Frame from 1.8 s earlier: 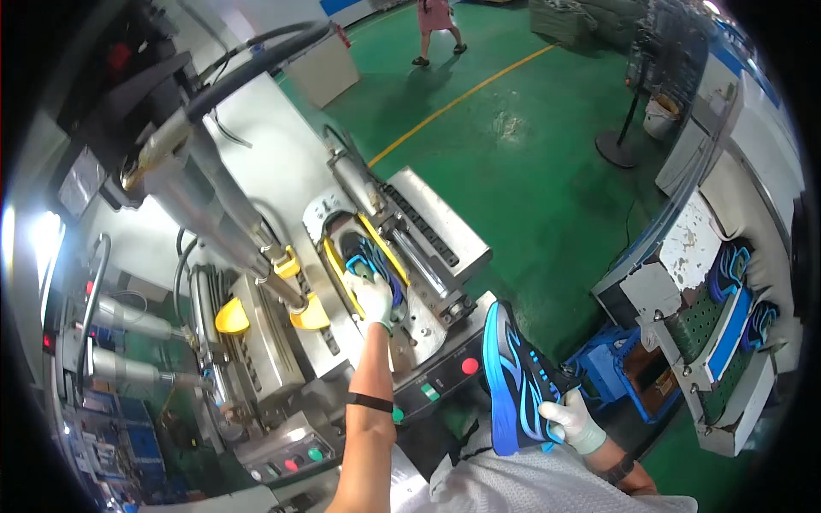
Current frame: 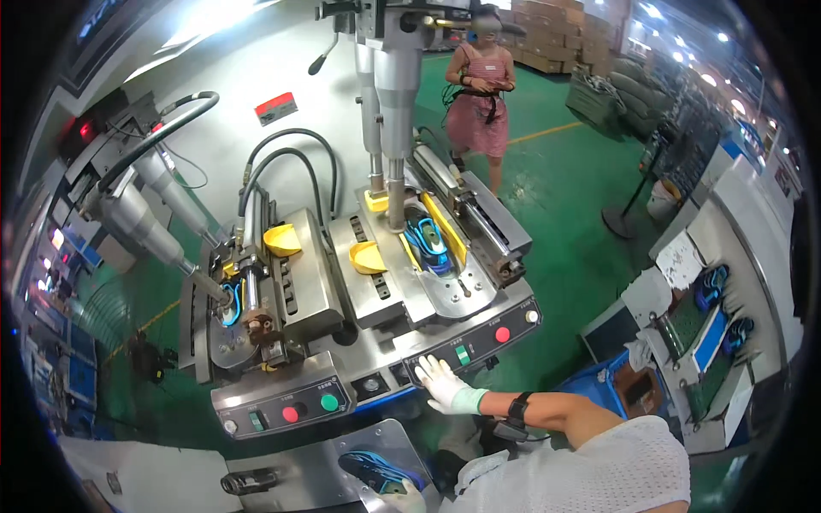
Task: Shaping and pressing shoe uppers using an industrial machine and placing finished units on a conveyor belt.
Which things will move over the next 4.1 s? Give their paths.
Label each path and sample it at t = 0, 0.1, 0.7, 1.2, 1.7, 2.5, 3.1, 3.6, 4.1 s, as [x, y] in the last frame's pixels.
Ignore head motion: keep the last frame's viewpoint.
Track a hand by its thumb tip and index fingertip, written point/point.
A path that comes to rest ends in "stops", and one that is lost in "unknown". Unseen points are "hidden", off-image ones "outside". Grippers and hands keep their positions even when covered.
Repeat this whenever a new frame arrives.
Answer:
right hand: [432, 397]/[419, 369] [434, 408]/[428, 379] [505, 416]/[513, 414] stops

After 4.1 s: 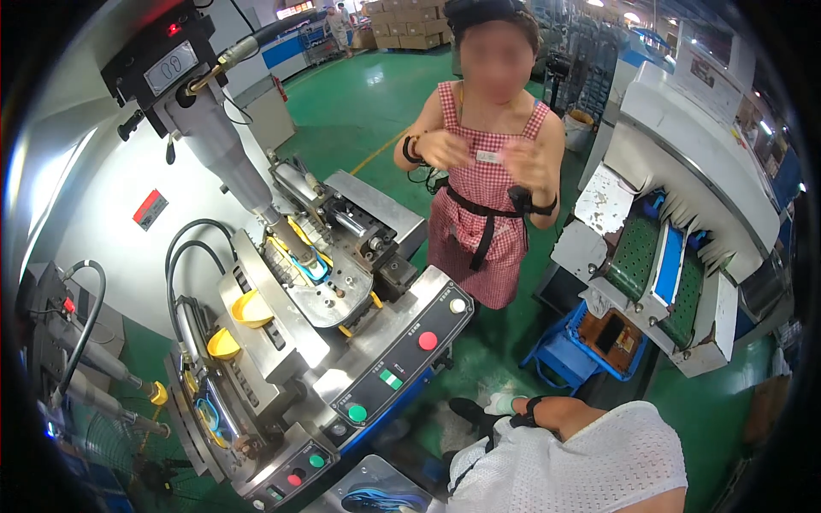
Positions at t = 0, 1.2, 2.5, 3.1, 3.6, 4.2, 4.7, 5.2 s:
left hand: [404, 507]/outside [407, 503]/outside outside outside/[268, 507] outside outside outside outside
right hand: [483, 410]/[490, 405] [485, 407]/[493, 401] [467, 421]/[472, 414] [479, 416]/[483, 410] [482, 393]/[483, 387] [489, 426]/[491, 412] [492, 424]/[490, 411] [374, 490]/[382, 504]

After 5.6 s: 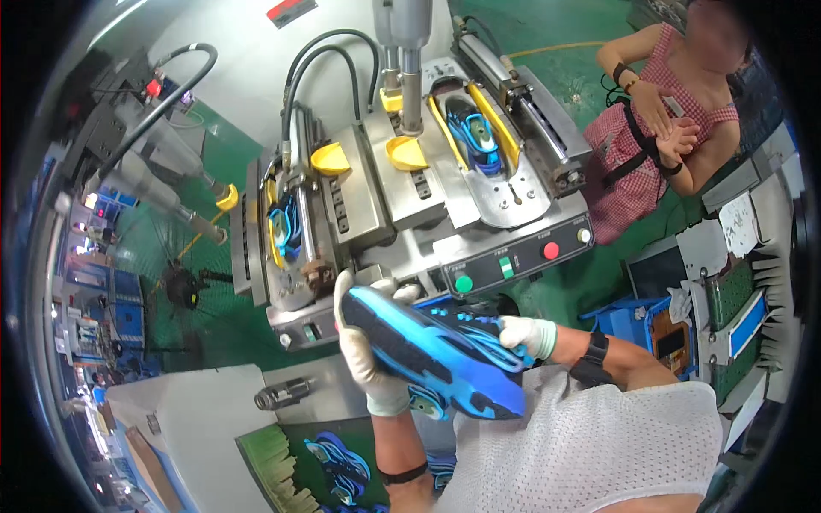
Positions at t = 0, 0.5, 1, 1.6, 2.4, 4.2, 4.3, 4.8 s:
black and blue sneaker: [473, 133] [474, 129] [454, 191] [392, 426] [399, 402] stops
black and blue sneaker: [436, 353] [602, 240] [539, 158] [499, 123] [474, 113] stops
black and blue sneaker: hidden hidden hidden hidden hidden [352, 441] [359, 440] [377, 392]
left hand: [346, 325]/[350, 273] [489, 137]/[453, 126] [443, 227]/[425, 211] [402, 435]/[381, 448] [348, 468]/[348, 469] [334, 455]/[327, 452] [346, 446]/[339, 441] [337, 374]/[323, 351]
right hand: [492, 340]/[468, 343] [623, 273]/[615, 250] [552, 157]/[549, 162] [485, 123]/[490, 121] [474, 348]/[462, 314] [406, 418]/[387, 386] [394, 434]/[367, 403] [384, 403]/[369, 371]

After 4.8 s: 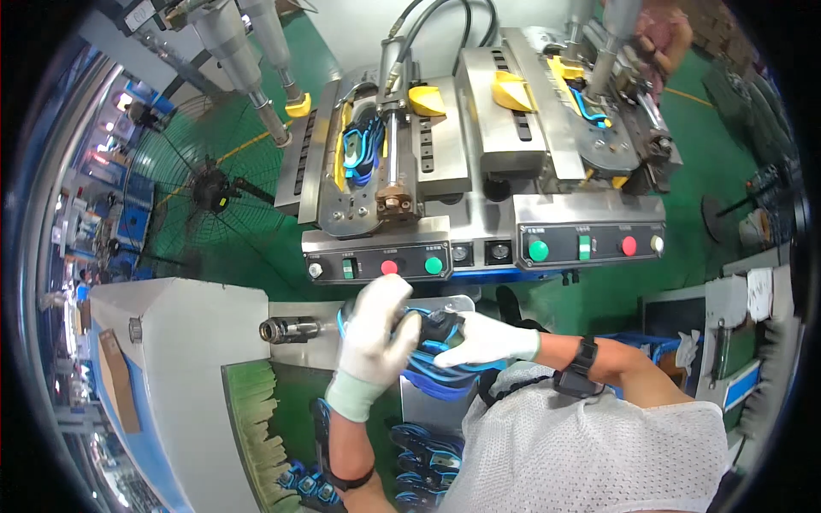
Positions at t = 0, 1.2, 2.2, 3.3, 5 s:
black and blue sneaker: [363, 146] [318, 283] [407, 388] [389, 400] [759, 343]
black and blue sneaker: [430, 349] [350, 149] [341, 155] hidden hidden
left hand: [406, 317]/[405, 285] [315, 302]/[288, 301] [430, 391]/[412, 409] [402, 422]/[396, 419] [394, 418]/[392, 416]
right hand: [438, 361]/[423, 324] [400, 164]/[395, 166] [346, 120]/[356, 125] [434, 384]/[434, 355] [599, 357]/[598, 335]

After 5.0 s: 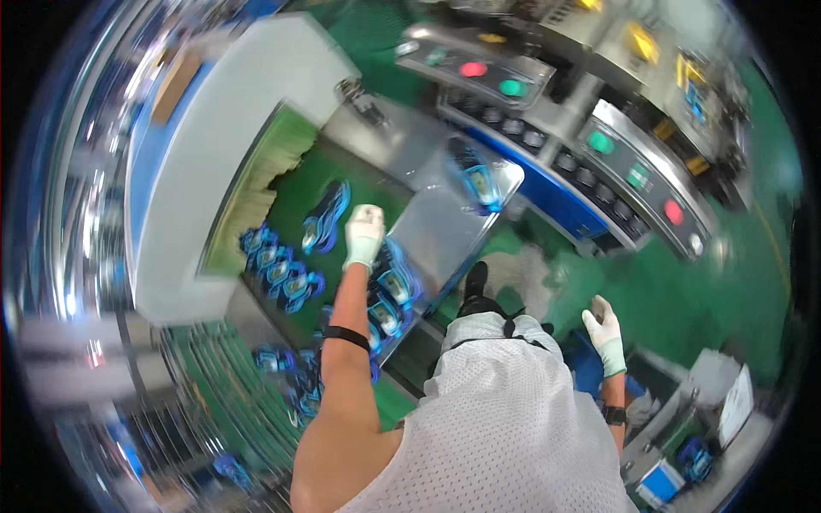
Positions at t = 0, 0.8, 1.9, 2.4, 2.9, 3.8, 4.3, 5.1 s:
black and blue sneaker: [694, 97] [694, 97] [694, 97] [671, 117] [689, 116] [667, 99] [506, 164] [436, 211]
black and blue sneaker: [303, 290] [306, 299] [683, 223] [685, 258] [716, 170] [714, 233] [678, 117] [677, 93]
left hand: [385, 216]/[384, 218] [279, 291]/[280, 297] [664, 108]/[659, 84] [671, 115]/[661, 96] [660, 103]/[643, 85] [660, 95]/[657, 97] [459, 176]/[463, 166] [452, 249]/[420, 238]
right hand: [586, 316]/[598, 298] [512, 245]/[524, 232] [681, 242]/[685, 229] [682, 279]/[688, 273] [722, 182]/[715, 182] [707, 259]/[708, 250] [676, 111]/[681, 122] [633, 111]/[651, 95]

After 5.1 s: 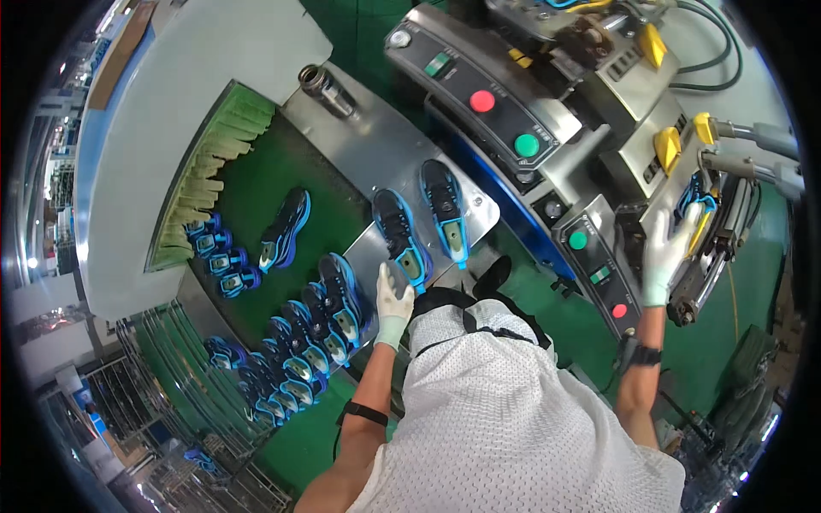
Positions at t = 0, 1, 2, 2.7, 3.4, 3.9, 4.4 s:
black and blue sneaker: [444, 210] [440, 230] [530, 509] [539, 507] hidden hidden hidden
black and blue sneaker: [400, 239] [402, 221] [599, 490] [600, 498] stops
black and blue sneaker: [285, 228] [285, 228] [285, 228] [285, 228] [285, 228] [303, 228] [326, 254]
left hand: [412, 286]/[380, 266] [414, 261]/[393, 235] [587, 470]/[613, 461] [545, 336]/[565, 320] [370, 241]/[371, 229] [307, 243]/[291, 226] [332, 216]/[350, 170]
right hand: [650, 203]/[676, 190] [449, 240]/[469, 230] [535, 510]/outside outside [533, 344]/[548, 331] [528, 347]/[540, 336] [419, 228]/[397, 240]

